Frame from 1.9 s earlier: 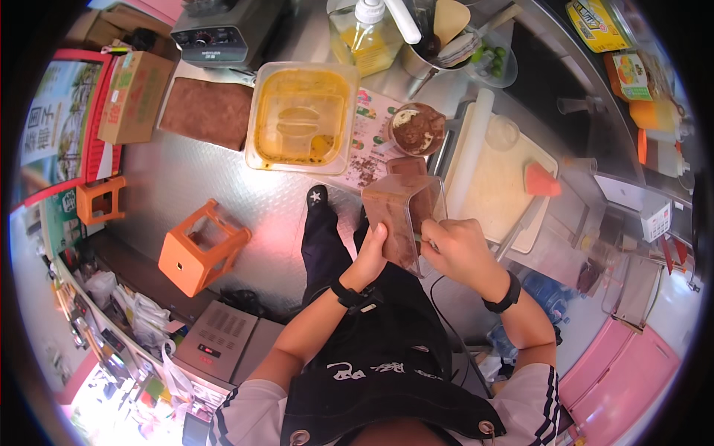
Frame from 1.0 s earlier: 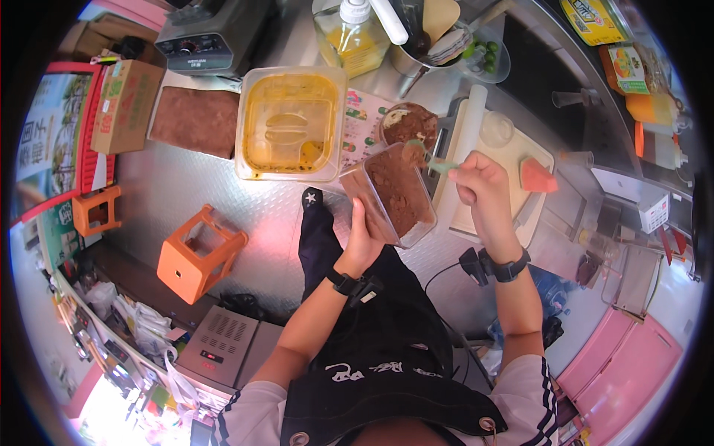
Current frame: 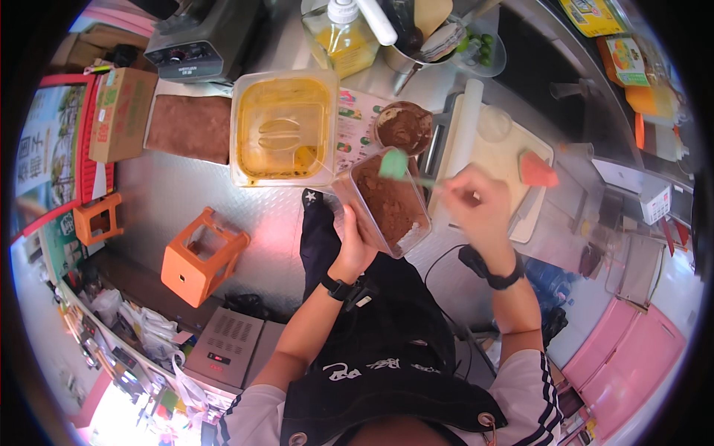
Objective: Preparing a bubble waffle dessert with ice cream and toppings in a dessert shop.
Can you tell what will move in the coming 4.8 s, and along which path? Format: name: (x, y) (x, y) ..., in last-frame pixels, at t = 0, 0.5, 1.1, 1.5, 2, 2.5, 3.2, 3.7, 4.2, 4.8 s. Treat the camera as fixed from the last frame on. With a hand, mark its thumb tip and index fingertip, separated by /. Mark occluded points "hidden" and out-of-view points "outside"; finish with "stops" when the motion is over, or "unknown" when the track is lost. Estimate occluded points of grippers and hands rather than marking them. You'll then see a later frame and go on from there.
clear cocoa powder container: (385, 203) (332, 243) (348, 216) (386, 201) (431, 205) (537, 101) outside outside outside outside
green plastic scoop: (402, 169) (340, 246) (347, 231) hidden hidden hidden hidden hidden hidden hidden
cocoa-dusted container lid: (414, 171) (401, 180) (487, 255) (456, 333) (527, 310) (626, 108) hidden hidden hidden hidden
cup of chocolate mixture: (404, 128) (404, 128) (404, 128) (404, 128) (404, 128) (404, 128) (404, 128) (404, 128) (400, 132) (408, 212)
left hand: (343, 201)/(372, 183) (293, 216)/(341, 210) (306, 199)/(350, 201) (366, 201)/(416, 210) (415, 205)/(455, 206) (517, 133)/(522, 121) (410, 201)/(415, 166) (389, 191)/(360, 152) (386, 162)/(369, 165) (384, 238)/(363, 238)
right hand: (441, 180)/(449, 183) (387, 192)/(426, 161) (452, 238)/(527, 213) (394, 309)/(456, 319) (434, 285)/(509, 239) (583, 146)/(633, 79) unknown

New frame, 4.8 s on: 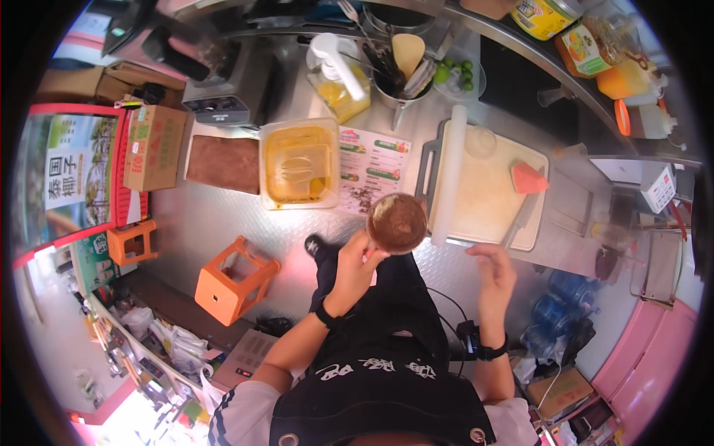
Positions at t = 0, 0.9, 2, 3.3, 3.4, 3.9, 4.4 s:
cup of chocolate mixture: (397, 223) (104, 281) (86, 302) (74, 282) (73, 282) (71, 269) (67, 256)
left hand: (385, 249)/(367, 250) (122, 286)/(128, 297) (93, 299)/(96, 300) (78, 281)/(82, 283) (78, 281)/(81, 283) (77, 268)/(79, 272) (70, 254)/(74, 258)
right hand: (480, 255)/(476, 251) (143, 224)/(149, 228) (68, 256)/(67, 257) (70, 272)/(64, 265) (69, 271)/(64, 264) (67, 254)/(66, 252) (69, 250)/(67, 245)

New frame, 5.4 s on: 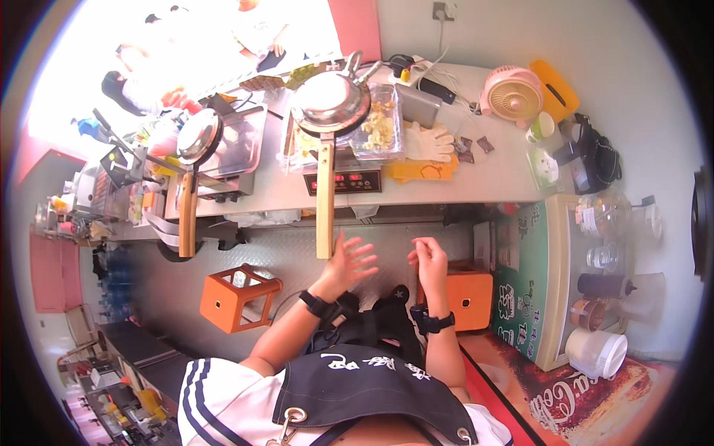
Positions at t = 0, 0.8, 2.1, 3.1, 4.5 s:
white cotton glove: (427, 143) (427, 143) (427, 143) (434, 161) (465, 158)
left hand: (347, 233)/(362, 237) (364, 214)/(373, 207) (280, 205)/(285, 204) (427, 184)/(428, 182) (467, 179)/(488, 171)
right hand: (419, 239)/(413, 241) (379, 225)/(381, 220) (458, 151)/(460, 144) (432, 182)/(435, 181) (446, 181)/(449, 176)

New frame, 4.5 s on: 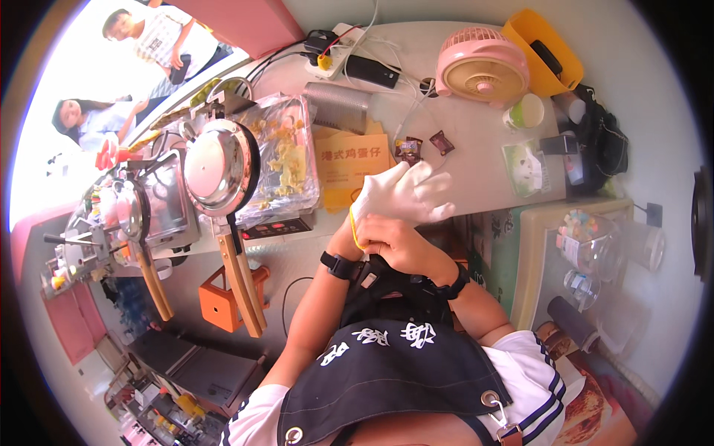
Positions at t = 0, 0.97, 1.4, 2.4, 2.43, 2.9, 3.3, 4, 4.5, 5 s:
white cotton glove: (399, 197) (327, 165) (304, 161) (341, 164) (344, 163) (356, 177) hidden hidden hidden hidden
small brown candy packet: (442, 143) (442, 143) (442, 143) (442, 143) (442, 143) (442, 143) (436, 142) (394, 206) (362, 169) (367, 158)
left hand: (408, 215)/(437, 199) (348, 156)/(340, 118) (234, 118)/(300, 64) (342, 133)/(331, 111) (346, 135)/(334, 112) (366, 145)/(359, 117) (392, 152)/(391, 135) (391, 192)/(380, 198) (351, 157)/(358, 167) (371, 178)/(340, 161)
right hand: (368, 246)/(369, 242) (352, 251)/(351, 247) (366, 183)/(370, 162) (367, 214)/(368, 205) (367, 222)/(365, 215) (361, 248)/(362, 244) (437, 146)/(446, 137) (399, 190)/(401, 187) (384, 174)/(379, 168) (471, 131)/(478, 121)

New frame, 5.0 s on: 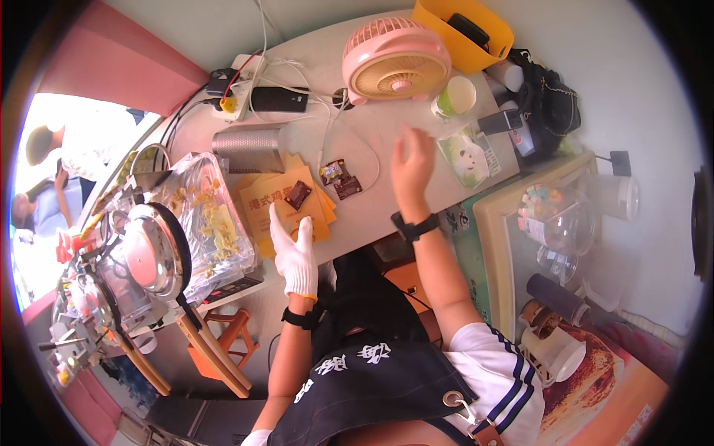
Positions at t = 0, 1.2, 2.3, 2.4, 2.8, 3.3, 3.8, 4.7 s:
wooden-handled bubble waffle iron: (156, 251) (156, 251) (179, 215) (180, 211) (186, 202) (132, 308) (193, 206) (158, 246)
green and white paper cup: (455, 97) (428, 110) (255, 196) stops
wooden skewer: hidden hidden (163, 282) (163, 282) (163, 282) (163, 282) (175, 266) (135, 309)
left hand: (303, 217)/(270, 206) (329, 281)/(320, 241) (212, 353)/(235, 337) (224, 349)/(248, 337) (253, 327)/(256, 314) (197, 316)/(198, 307) (188, 285)/(199, 289) (180, 377)/(182, 354)
right hand: (399, 137)/(404, 124) (436, 138)/(436, 136) (268, 238)/(240, 227) (240, 331)/(216, 338) (242, 370)/(240, 373) (106, 409)/(97, 410) unknown

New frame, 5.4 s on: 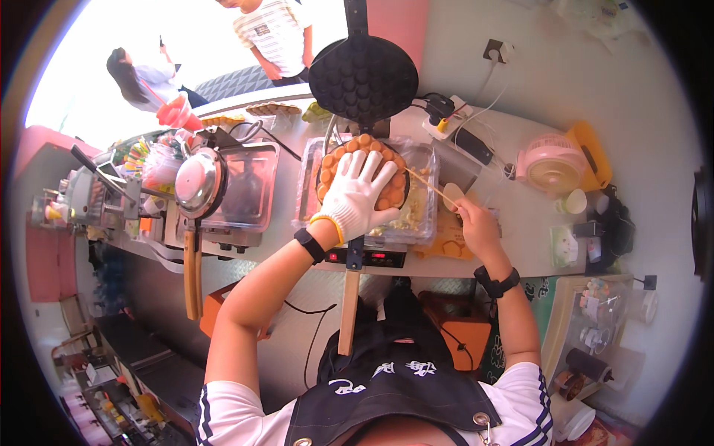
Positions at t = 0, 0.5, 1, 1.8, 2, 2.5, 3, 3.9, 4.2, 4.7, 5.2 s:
wooden skewer: (430, 185) (435, 149) (440, 169) (418, 178) (419, 179) (414, 175) (404, 173) (309, 263) (291, 265) (295, 269) (357, 175)
golden bubble waffle: (363, 176) (362, 176) (361, 176) (363, 174) (360, 176) (363, 175) (366, 178) (316, 213) (298, 212) (297, 198) (289, 192)
left hand: (395, 206)/(389, 160) (398, 205)/(390, 158) (390, 203)/(385, 158) (399, 200)/(396, 157) (396, 202)/(392, 159) (399, 201)/(395, 157) (383, 185)/(359, 140) (301, 228)/(302, 206) (275, 221)/(293, 197) (273, 211)/(286, 180) (290, 195)/(285, 171)
right hand: (460, 203)/(456, 206) (458, 154)/(461, 155) (471, 173)/(471, 176) (432, 188)/(437, 190) (435, 188)/(440, 192) (424, 182)/(430, 186) (415, 174)/(415, 184) (319, 276)/(326, 277) (304, 281)/(309, 281) (317, 301)/(326, 304) (378, 215)/(375, 230)

